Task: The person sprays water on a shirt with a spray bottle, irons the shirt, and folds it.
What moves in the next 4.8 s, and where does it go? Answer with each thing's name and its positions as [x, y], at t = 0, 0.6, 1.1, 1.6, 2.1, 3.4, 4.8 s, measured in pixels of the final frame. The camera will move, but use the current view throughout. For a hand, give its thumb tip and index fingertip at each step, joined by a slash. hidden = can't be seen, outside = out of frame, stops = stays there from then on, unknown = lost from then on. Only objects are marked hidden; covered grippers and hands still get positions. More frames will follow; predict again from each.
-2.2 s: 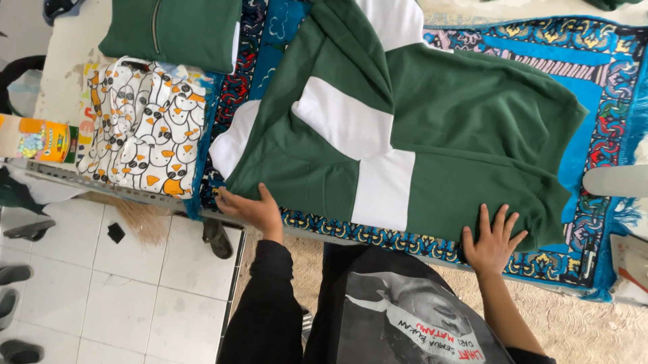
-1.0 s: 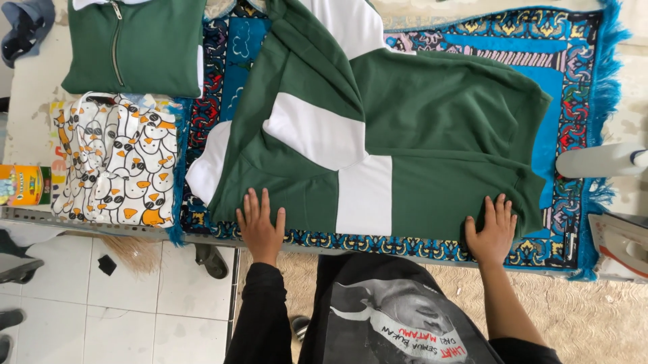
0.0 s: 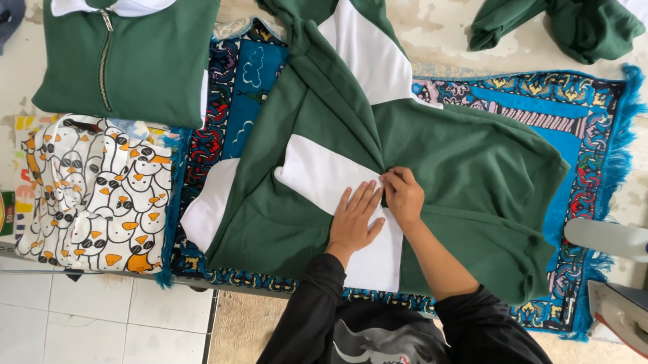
green and white long-sleeved shirt: [387, 176] [386, 175] [386, 175] [383, 170] [382, 168] [384, 175] [382, 190]
left hand: [385, 219]/[382, 189] [382, 218]/[381, 189] [381, 218]/[381, 189] [382, 218]/[381, 190] [382, 218]/[380, 191] [369, 190]/[365, 161] [371, 238]/[367, 209]
right hand: [386, 177]/[385, 179] [385, 178]/[383, 178] [395, 179]/[392, 182] [378, 174]/[378, 175] [372, 162]/[373, 162] [374, 173]/[377, 172] outside

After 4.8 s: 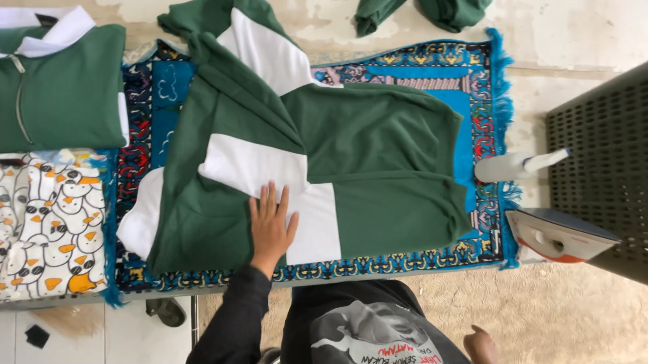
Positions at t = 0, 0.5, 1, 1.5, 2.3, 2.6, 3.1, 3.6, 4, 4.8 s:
white spray bottle: [514, 166] [514, 166] [494, 190] [360, 296] [323, 317] [364, 324] [380, 328] [411, 315] [377, 305] [322, 292]
left hand: [297, 213]/[287, 187] [230, 359]/[240, 360] outside/[248, 360] [162, 281]/[154, 281] [160, 265]/[157, 262] [168, 274]/[154, 268] [272, 281]/[274, 255] [278, 281]/[275, 253] [245, 273]/[238, 251] [214, 341]/[212, 349]
right hand: [472, 337]/[468, 327] [480, 180]/[542, 177] [492, 189]/[497, 174] [343, 313]/[339, 303] [299, 327]/[301, 322] [344, 329]/[347, 321] [371, 322]/[378, 312] [407, 307]/[416, 302] [363, 314]/[367, 303] [306, 302]/[309, 291]

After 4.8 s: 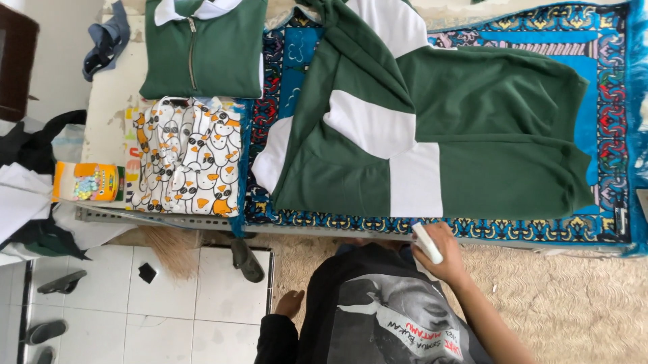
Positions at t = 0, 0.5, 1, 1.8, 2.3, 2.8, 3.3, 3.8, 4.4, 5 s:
white spray bottle: [425, 246] [525, 276] [572, 274] [645, 138] stops
orange and white iron: outside outside outside outside outside [538, 239] [458, 186] [460, 214] [455, 177] [457, 196]
left hand: [305, 288]/[300, 296] [309, 246]/[305, 245] [365, 255]/[360, 260] [401, 273]/[401, 280] [399, 259]/[369, 259] [417, 223]/[417, 197] [409, 225]/[415, 201] stops
right hand: [414, 247]/[418, 238] [530, 262]/[535, 258] [572, 253]/[585, 249] outside outside [565, 249]/[562, 243] [464, 186]/[472, 179] [467, 216]/[474, 207] [466, 179]/[473, 169] [467, 196]/[476, 186]

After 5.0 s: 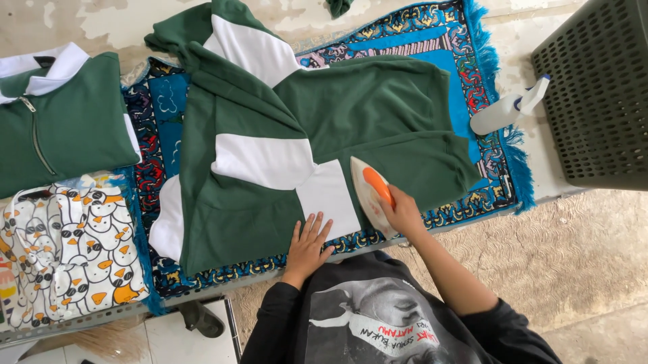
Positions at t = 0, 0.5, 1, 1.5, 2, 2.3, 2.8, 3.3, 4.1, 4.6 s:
orange and white iron: [376, 196] [395, 205] [409, 177] [400, 193] [422, 198] [439, 194] [379, 202] [415, 181] [387, 201] [332, 201]
left hand: [334, 245]/[332, 219] [334, 244]/[332, 218] [333, 245]/[332, 219] [334, 245]/[331, 219] [334, 245]/[331, 219] [334, 245]/[330, 219] [333, 245]/[330, 219] [328, 247]/[329, 222] [301, 249]/[290, 223] [255, 255]/[247, 233]
right hand: [378, 200]/[385, 186] [398, 210]/[405, 197] [413, 178]/[419, 167] [406, 196]/[407, 187] [425, 206]/[432, 194] [439, 198]/[443, 191] [387, 210]/[390, 195] [413, 180]/[415, 175] [390, 201]/[390, 196] [330, 203]/[337, 197]

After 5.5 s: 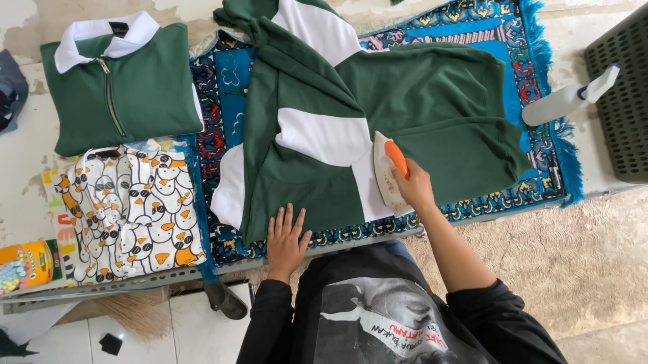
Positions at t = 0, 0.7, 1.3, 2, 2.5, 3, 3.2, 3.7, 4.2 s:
orange and white iron: [392, 172] [416, 160] [431, 185] [445, 180] [437, 178] [358, 196] [313, 201] [351, 190] [323, 220]
left hand: [311, 230]/[304, 208] [311, 231]/[304, 208] [312, 229]/[303, 208] [310, 227]/[299, 207] [278, 252]/[269, 255] [261, 238]/[244, 246] [260, 235]/[253, 242] [251, 235]/[249, 238] [249, 239]/[247, 242]
right hand: [391, 170]/[401, 165] [416, 154]/[428, 160] [435, 186]/[446, 189] [450, 192]/[457, 183] [453, 192]/[449, 174] [375, 201]/[362, 186] [330, 206]/[317, 191] [362, 194]/[352, 178] [339, 223]/[325, 213]

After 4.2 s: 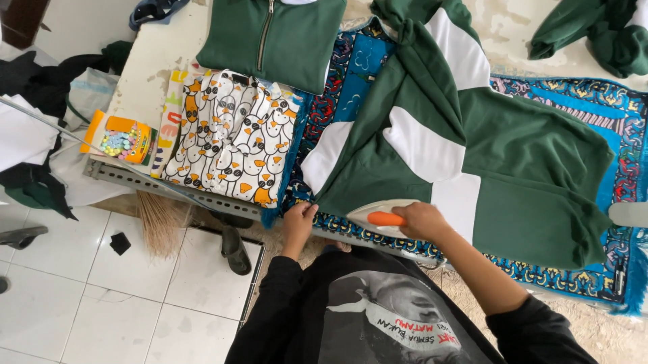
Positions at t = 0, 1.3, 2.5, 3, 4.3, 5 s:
orange and white iron: [387, 218] [368, 199] [412, 226] [432, 223] [388, 221] [388, 209]
left hand: [317, 205]/[310, 207] [295, 271]/[295, 275] [295, 234]/[290, 230] [321, 204]/[310, 205] [324, 205]/[314, 202] [323, 205]/[313, 201]
right hand: [402, 228]/[391, 213] [384, 205]/[377, 191] [426, 240]/[423, 224] [434, 238]/[442, 224] [405, 227]/[396, 217] [404, 218]/[397, 206]

